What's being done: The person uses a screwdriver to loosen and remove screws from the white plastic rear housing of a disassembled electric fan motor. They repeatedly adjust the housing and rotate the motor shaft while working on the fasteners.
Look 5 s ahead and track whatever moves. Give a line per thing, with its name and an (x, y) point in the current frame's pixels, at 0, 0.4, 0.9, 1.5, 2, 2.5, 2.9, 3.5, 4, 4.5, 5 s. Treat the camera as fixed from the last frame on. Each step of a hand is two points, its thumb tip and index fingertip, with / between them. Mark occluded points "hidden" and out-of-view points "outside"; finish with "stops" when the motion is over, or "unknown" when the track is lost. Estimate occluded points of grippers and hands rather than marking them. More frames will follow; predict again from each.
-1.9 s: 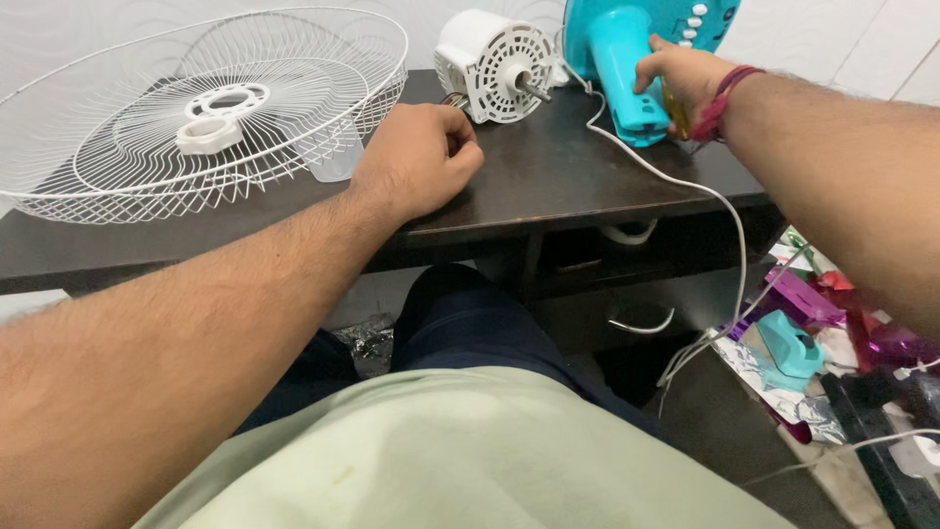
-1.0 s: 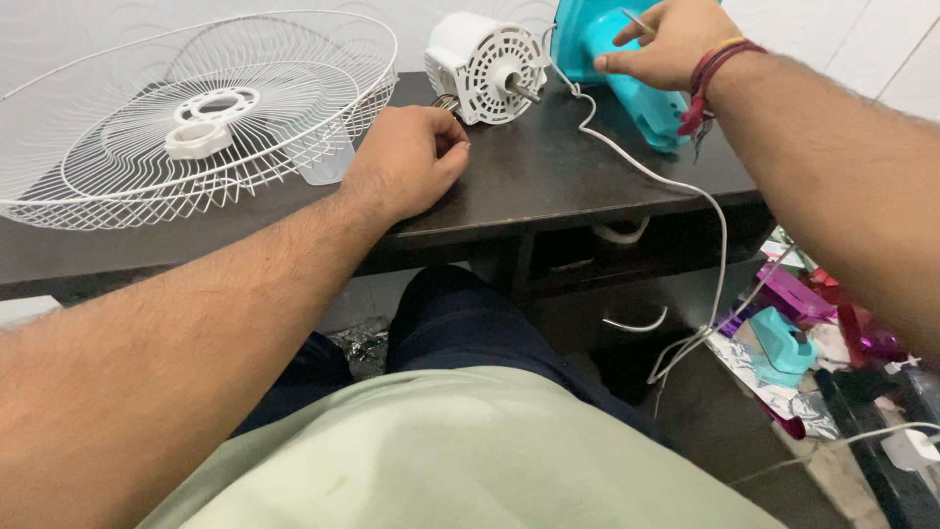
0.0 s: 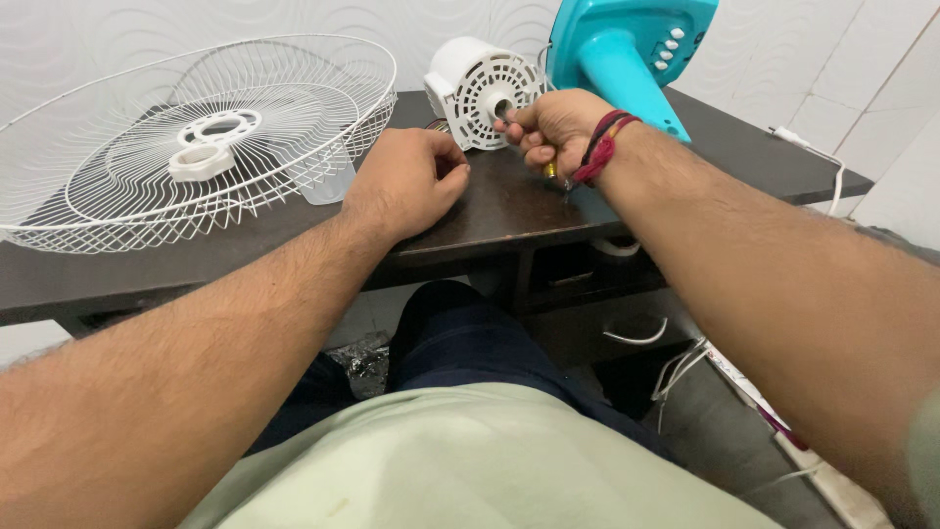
white fan motor: (485, 93) (495, 104) (513, 92) (516, 110) (507, 96) (505, 105) (498, 106) (496, 91) (500, 97) stops
yellow screwdriver: (549, 166) (559, 190) (554, 166) (589, 192) (567, 177) (565, 144) (562, 137) (544, 129) (601, 111) (586, 127) (571, 185)
left hand: (463, 172)/(458, 168) (459, 171)/(456, 166) (455, 172)/(453, 166) (449, 175)/(440, 176) (461, 168)/(457, 167) (435, 172)/(422, 165) (468, 154)/(461, 153) (497, 138)/(494, 162) (475, 129)/(476, 83) (465, 121)/(473, 66) (437, 141)/(471, 64)
right hand: (510, 119)/(503, 125) (514, 128)/(511, 135) (525, 114)/(523, 115) (541, 134)/(539, 142) (533, 117)/(527, 122) (526, 131)/(530, 144) (519, 123)/(522, 143) (500, 150)/(497, 135) (547, 105)/(549, 106) (546, 130)/(547, 127) (535, 118)/(511, 150)

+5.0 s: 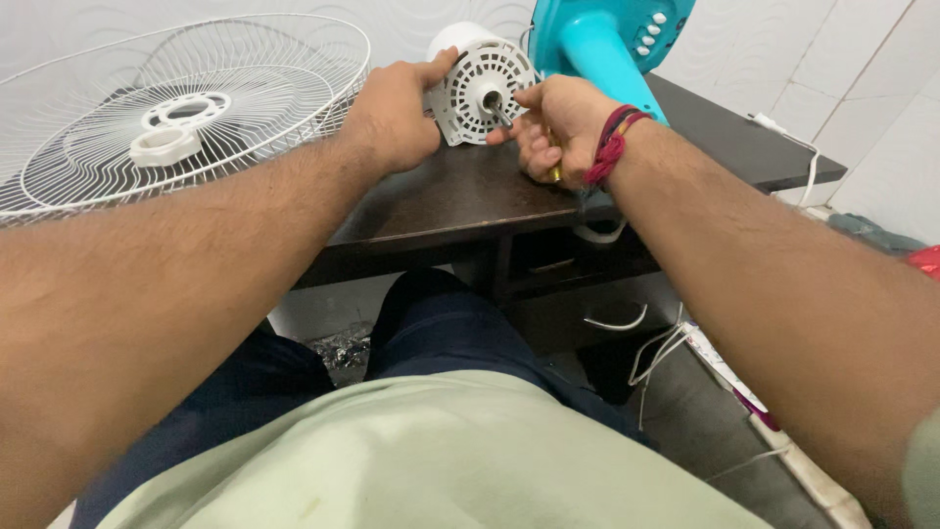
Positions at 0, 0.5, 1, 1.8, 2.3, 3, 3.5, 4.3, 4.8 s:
white fan motor: (482, 84) (479, 81) (479, 58) (469, 72) (462, 75) (466, 90) (472, 76) (476, 86) (482, 75)
yellow screwdriver: (555, 169) (529, 140) (544, 99) (540, 135) (533, 146) (565, 137) (578, 57) (579, 45) (548, 92)
left hand: (422, 125)/(455, 47) (424, 130)/(446, 52) (477, 135)/(456, 92) (472, 103)/(433, 21) (467, 96)/(423, 5) (455, 108)/(460, 94) (481, 81)/(472, 63) (478, 75)/(479, 71) (481, 58)/(490, 50)
right hand: (519, 103)/(496, 135) (494, 79)/(502, 84) (495, 44)/(508, 43) (478, 71)/(489, 80) (464, 78)/(476, 90) (501, 64)/(494, 98) (506, 63)/(511, 61) (502, 71)/(517, 71) (487, 121)/(519, 72)

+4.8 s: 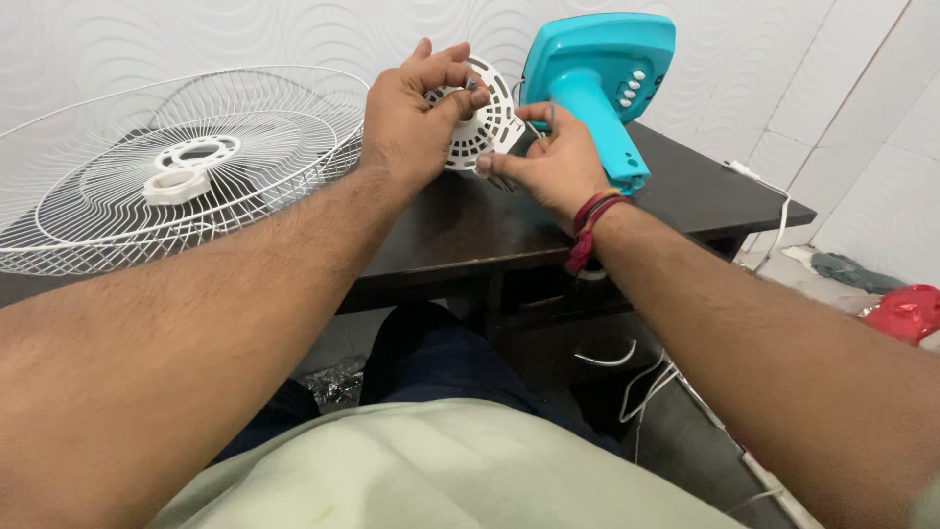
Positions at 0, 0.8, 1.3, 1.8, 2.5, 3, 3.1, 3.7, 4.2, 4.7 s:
yellow screwdriver: (538, 134) (516, 147) (508, 144) (509, 150) (507, 151) (509, 149) (516, 153) (549, 172) (529, 164) (522, 177)
left hand: (475, 102)/(483, 95) (486, 86)/(482, 86) (489, 94)/(483, 92) (492, 85)/(485, 86) (489, 87)/(492, 84) (488, 90)/(491, 84) (488, 82)/(489, 81) (488, 84)/(489, 83) (487, 90)/(488, 86) (487, 92)/(486, 89)
right hand: (480, 160)/(511, 115) (461, 183)/(515, 153) (454, 189)/(515, 146) (453, 176)/(518, 146) (449, 182)/(509, 159) (453, 187)/(510, 156) (469, 165)/(515, 149) (541, 155)/(533, 156) (525, 178)/(525, 175) (534, 173)/(533, 156)

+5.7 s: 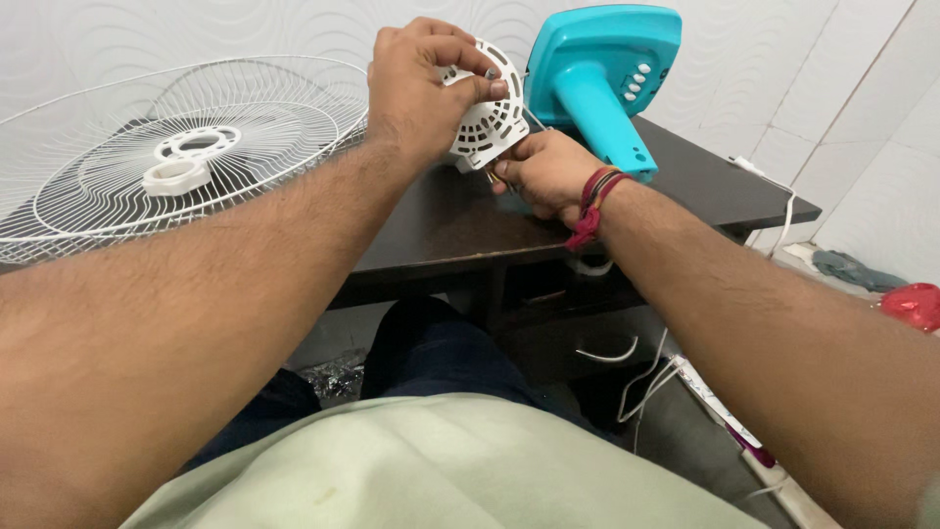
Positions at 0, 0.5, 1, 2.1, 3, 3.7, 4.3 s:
white fan motor: (483, 106) (478, 101) (466, 93) (471, 80) (483, 94) (500, 106) (489, 102)
left hand: (498, 91)/(489, 78) (492, 131)/(461, 24) (468, 111)/(392, 73) (472, 108)/(475, 135) (474, 134)/(462, 123) (480, 138)/(457, 113) (455, 128)/(457, 126)
right hand: (494, 167)/(487, 173) (505, 157)/(501, 163) (502, 155)/(495, 158) (475, 157)/(473, 163) (514, 133)/(536, 79) (529, 94)/(539, 80) (516, 99)/(520, 72)

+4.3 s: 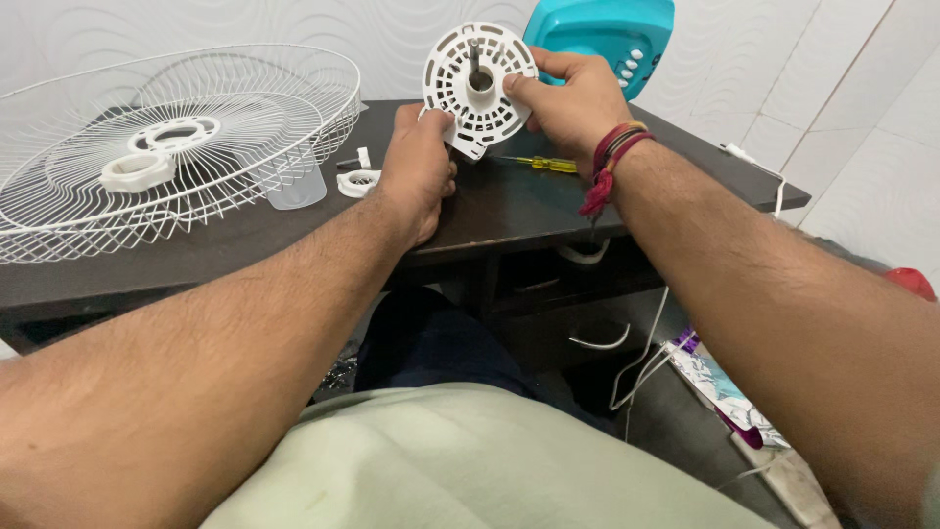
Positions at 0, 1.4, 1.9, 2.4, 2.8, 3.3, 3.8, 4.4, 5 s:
white fan motor: (479, 88) (473, 88) (466, 86) (477, 84) (475, 97) (485, 111) (500, 125) (496, 125) (489, 121)
left hand: (444, 116)/(445, 113) (438, 100)/(428, 120) (430, 99)/(428, 121) (438, 97)/(428, 119) (449, 103)/(425, 115) (465, 122)/(429, 109) (486, 114)/(513, 65) (468, 131)/(497, 68) (462, 137)/(419, 124)
right hand: (507, 86)/(510, 57) (549, 142)/(552, 108) (555, 126)/(557, 118) (512, 21)/(525, 31) (493, 58)/(491, 98) (510, 121)/(518, 137) (509, 137)/(519, 152) (517, 130)/(522, 148) (522, 135)/(529, 152)

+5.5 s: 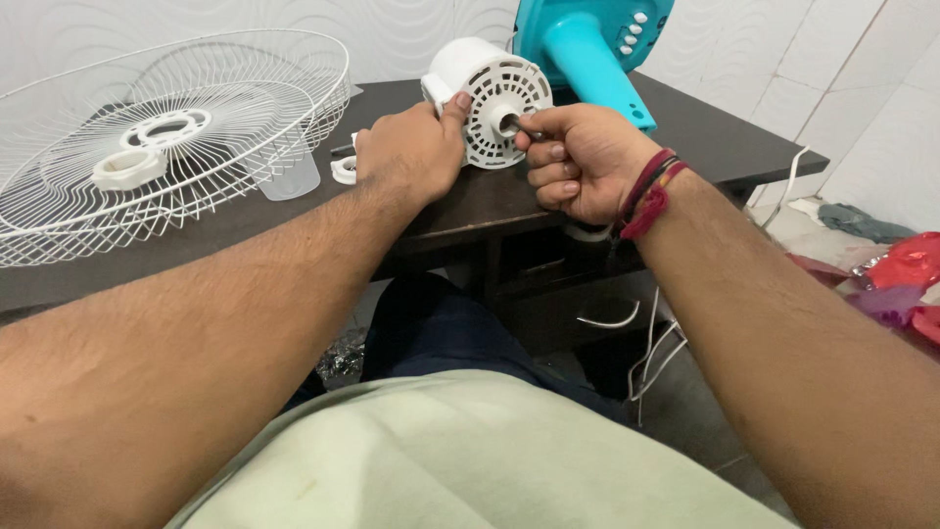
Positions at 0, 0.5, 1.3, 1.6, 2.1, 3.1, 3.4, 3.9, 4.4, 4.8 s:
white fan motor: (489, 101) (494, 100) (478, 78) (477, 72) (480, 77) (463, 64) (463, 65) (466, 64) (450, 53) (460, 64)
left hand: (461, 97)/(437, 135) (462, 91)/(439, 120) (424, 66)/(437, 121) (420, 61)/(440, 122) (422, 64)/(440, 120) (400, 59)/(416, 106) (397, 59)/(419, 103) (402, 56)/(433, 117) (388, 58)/(408, 99) (397, 59)/(420, 107)
right hand: (522, 119)/(528, 142) (547, 127)/(534, 146) (535, 126)/(534, 111) (546, 95)/(541, 110) (562, 118)/(546, 97) (521, 64)/(529, 68) (516, 66)/(519, 58) (511, 53)/(509, 43) (504, 65)/(504, 58) (507, 57)/(510, 53)

